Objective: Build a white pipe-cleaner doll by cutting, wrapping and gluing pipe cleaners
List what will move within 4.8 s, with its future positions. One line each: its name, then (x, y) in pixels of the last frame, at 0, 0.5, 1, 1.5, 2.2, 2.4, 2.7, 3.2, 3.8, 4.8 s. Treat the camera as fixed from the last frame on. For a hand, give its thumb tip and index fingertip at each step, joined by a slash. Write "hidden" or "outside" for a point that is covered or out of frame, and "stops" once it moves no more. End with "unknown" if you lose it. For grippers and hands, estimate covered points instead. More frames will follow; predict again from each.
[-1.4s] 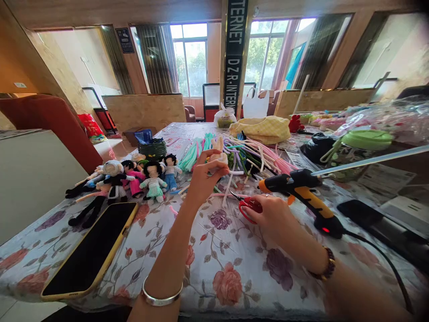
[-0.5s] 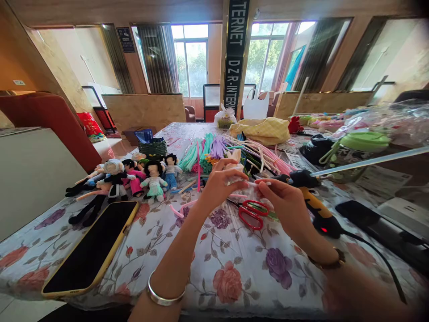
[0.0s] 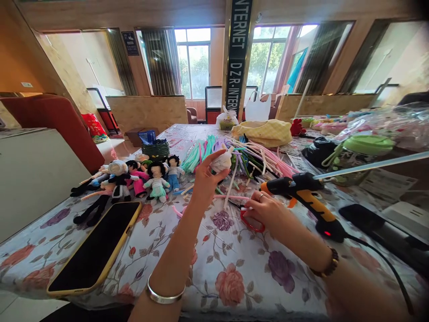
white pipe-cleaner doll: (221, 163) (224, 159) (223, 159) (227, 164) (233, 170) (233, 170) (233, 170) (233, 170) (231, 168) (230, 166)
black and orange glue gun: (303, 191) (303, 191) (300, 190) (308, 172) (297, 178) stops
left hand: (232, 170)/(225, 151) (229, 166)/(218, 144) (226, 167)/(216, 146) (237, 176)/(228, 150) (243, 183)/(239, 157) (243, 184)/(240, 158) (244, 185)/(240, 158) (244, 185)/(240, 157) (243, 182)/(236, 157) (240, 181)/(233, 156)
right hand: (248, 207)/(246, 211) (314, 209)/(343, 223) (287, 197)/(292, 197) (290, 179)/(284, 182) (277, 191)/(279, 193) (275, 191)/(279, 194) (273, 192)/(279, 195) (274, 192)/(281, 198) (274, 192)/(279, 194) (275, 191)/(280, 193)

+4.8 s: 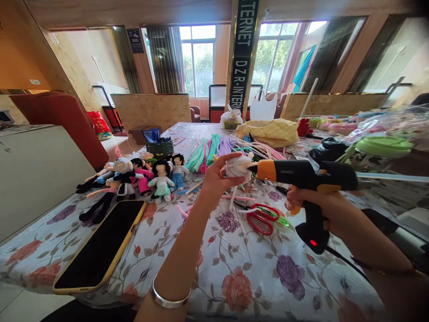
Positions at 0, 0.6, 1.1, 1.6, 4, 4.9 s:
white pipe-cleaner doll: (239, 166) (238, 165) (238, 165) (238, 165) (233, 163) (252, 172)
short white pipe-cleaner piece: (245, 199) (245, 199) (245, 199) (245, 199) hidden (272, 180)
left hand: (249, 181)/(241, 155) (246, 180)/(238, 155) (244, 178)/(236, 154) (243, 179)/(234, 154) (242, 174)/(233, 153) (258, 186)/(253, 160)

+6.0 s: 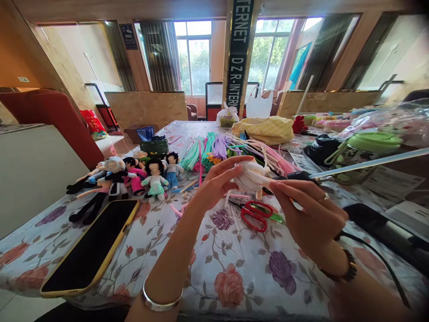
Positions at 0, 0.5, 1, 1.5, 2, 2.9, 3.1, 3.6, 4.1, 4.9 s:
left hand: (241, 167)/(252, 157) (242, 167)/(252, 156) (246, 169)/(254, 160) (246, 171)/(255, 160) (246, 172)/(256, 161) (244, 174)/(255, 162) (245, 175)/(255, 163) (246, 178)/(256, 165) (246, 178)/(255, 165) (250, 187)/(258, 163)
right hand: (275, 189)/(271, 188) (273, 191)/(268, 187) (272, 194)/(265, 186) (273, 189)/(265, 187) (268, 190)/(267, 189) stops

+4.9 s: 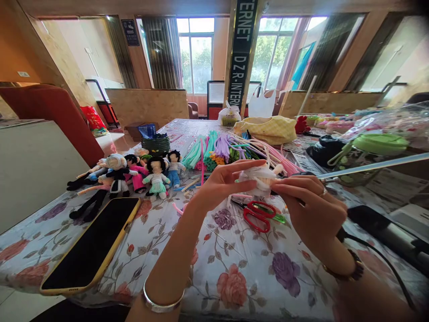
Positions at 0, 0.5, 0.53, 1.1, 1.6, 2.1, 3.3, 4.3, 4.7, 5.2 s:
white pipe-cleaner doll: (259, 180) (258, 180) (258, 180) (257, 181) (256, 182) (254, 187) (253, 181) (254, 183) (261, 181) (263, 181)
left hand: (256, 186)/(263, 163) (257, 185)/(265, 163) (257, 185)/(265, 163) (253, 187)/(258, 166) (250, 184)/(258, 165) (249, 183)/(257, 167) (255, 179)/(255, 162) (258, 181)/(260, 166) (268, 187)/(270, 166) (269, 195)/(271, 165)
right hand: (278, 187)/(271, 191) (278, 187)/(270, 191) (278, 187)/(270, 191) (277, 188)/(268, 192) (272, 189)/(267, 192) (266, 191)/(268, 181) (262, 190)/(265, 179) (261, 193)/(267, 178) (268, 191)/(274, 176) (268, 191)/(277, 177)

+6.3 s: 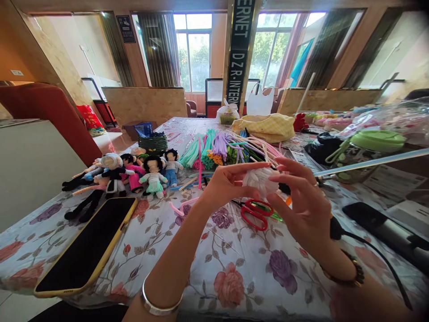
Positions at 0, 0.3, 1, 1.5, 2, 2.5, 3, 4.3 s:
white pipe-cleaner doll: (261, 182) (262, 181) (265, 184) (263, 181) (265, 183) (262, 180) (247, 172) (242, 169)
left hand: (264, 196)/(266, 165) (266, 197)/(267, 167) (270, 201)/(272, 170) (268, 196)/(268, 167) (270, 199)/(270, 170) (269, 194)/(266, 166) (250, 173)/(248, 155) (247, 171)/(245, 156)
right hand: (268, 194)/(270, 181) (264, 197)/(263, 193) (267, 192)/(267, 200) (266, 193)/(265, 194) (268, 192)/(268, 198) (271, 188)/(271, 195) (260, 174)/(257, 171) (248, 173)/(249, 157)

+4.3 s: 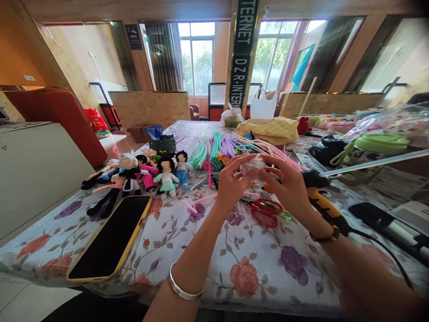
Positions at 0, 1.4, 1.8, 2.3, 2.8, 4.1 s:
white pipe-cleaner doll: (254, 168) (258, 166) (256, 167) (255, 168) (239, 163) (228, 160)
red-handled scissors: (263, 211) (263, 211) (263, 211) (263, 211) (263, 211) (282, 230)
left hand: (260, 170)/(258, 156) (256, 174)/(269, 159) (255, 175)/(268, 161) (257, 174)/(266, 158) (252, 167)/(238, 153) (240, 165)/(222, 152)
right hand: (260, 172)/(260, 157) (261, 174)/(263, 154) (261, 174)/(260, 156) (260, 171)/(259, 151) (260, 181)/(262, 191) (275, 228)/(286, 228)

